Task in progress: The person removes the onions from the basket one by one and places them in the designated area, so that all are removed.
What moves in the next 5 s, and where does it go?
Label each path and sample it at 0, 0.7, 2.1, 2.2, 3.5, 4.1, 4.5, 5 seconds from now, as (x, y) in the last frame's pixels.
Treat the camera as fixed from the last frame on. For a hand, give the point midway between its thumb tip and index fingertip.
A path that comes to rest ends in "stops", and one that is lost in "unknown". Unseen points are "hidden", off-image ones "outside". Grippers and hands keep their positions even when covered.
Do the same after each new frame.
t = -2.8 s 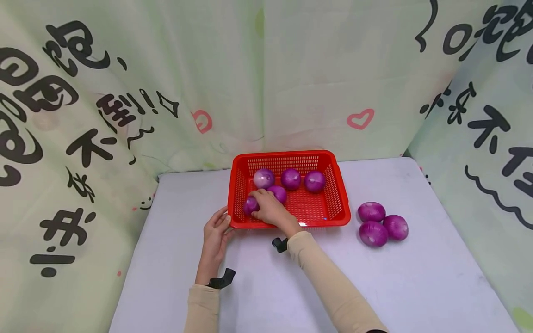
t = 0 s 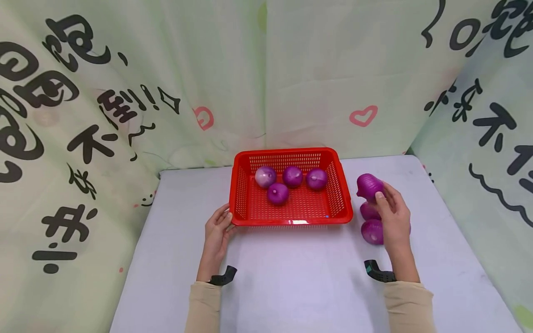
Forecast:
flattened purple onion: (371, 187) (407, 193) (397, 203) (397, 203) hidden hidden hidden hidden
right hand: (383, 186) (418, 192) (408, 199) (408, 199) (368, 176) (333, 175) (321, 175) (318, 176)

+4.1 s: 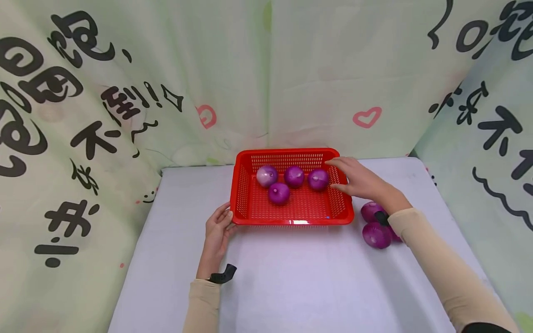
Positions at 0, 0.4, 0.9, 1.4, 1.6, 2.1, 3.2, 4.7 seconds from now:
purple onion: (318, 179) (318, 179) (317, 179) (318, 180) (318, 179) (315, 175) (356, 158) (374, 193)
right hand: (334, 176) (323, 176) (320, 177) (323, 179) (323, 179) (321, 174) (360, 159) (378, 190)

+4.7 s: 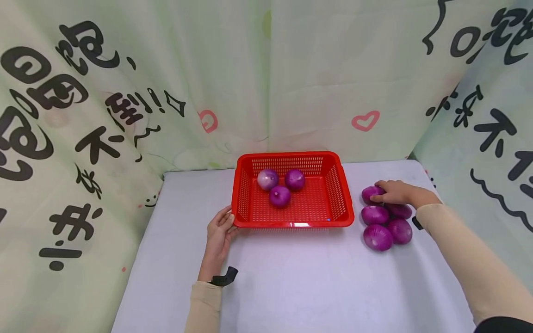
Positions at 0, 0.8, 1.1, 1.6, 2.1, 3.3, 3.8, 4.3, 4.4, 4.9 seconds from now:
right hand: (378, 192) (364, 178) (356, 170) (329, 169) (306, 176) (297, 179) (297, 179) (297, 177) (298, 177) (306, 177)

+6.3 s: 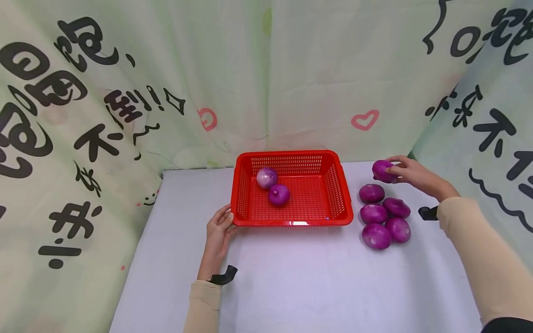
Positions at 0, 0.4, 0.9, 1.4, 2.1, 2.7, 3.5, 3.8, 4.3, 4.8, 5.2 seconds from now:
purple onion: (385, 171) (398, 180) (396, 189) stops
right hand: (388, 166) (402, 173) (401, 181) (399, 183) (398, 184) (401, 173) (371, 157) (355, 156) (326, 166) (304, 178) (296, 184)

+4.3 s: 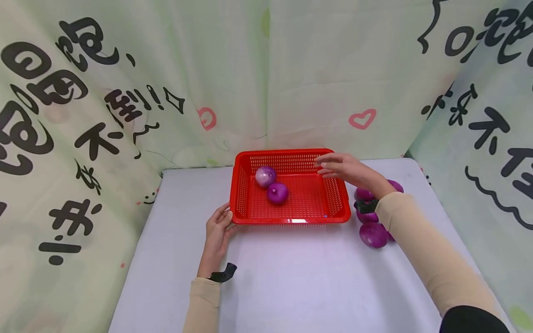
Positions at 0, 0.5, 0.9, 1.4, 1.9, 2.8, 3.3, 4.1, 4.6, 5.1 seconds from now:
round purple onion: (277, 193) (277, 193) (277, 193) (278, 194) (277, 194) (285, 184) (303, 175) (343, 184) (387, 194) (417, 211)
right hand: (324, 164) (303, 177) (295, 182) (289, 186) (288, 187) (296, 178) (316, 170) (353, 184) (395, 197) (428, 210)

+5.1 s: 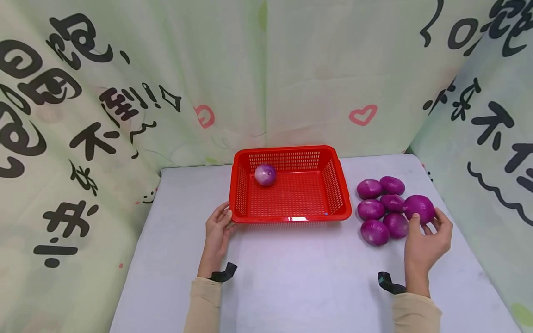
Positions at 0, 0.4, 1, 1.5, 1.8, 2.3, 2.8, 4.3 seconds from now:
right hand: (429, 208) (433, 213) (429, 217) (429, 217) (430, 218) (429, 210) (402, 196) (278, 169)

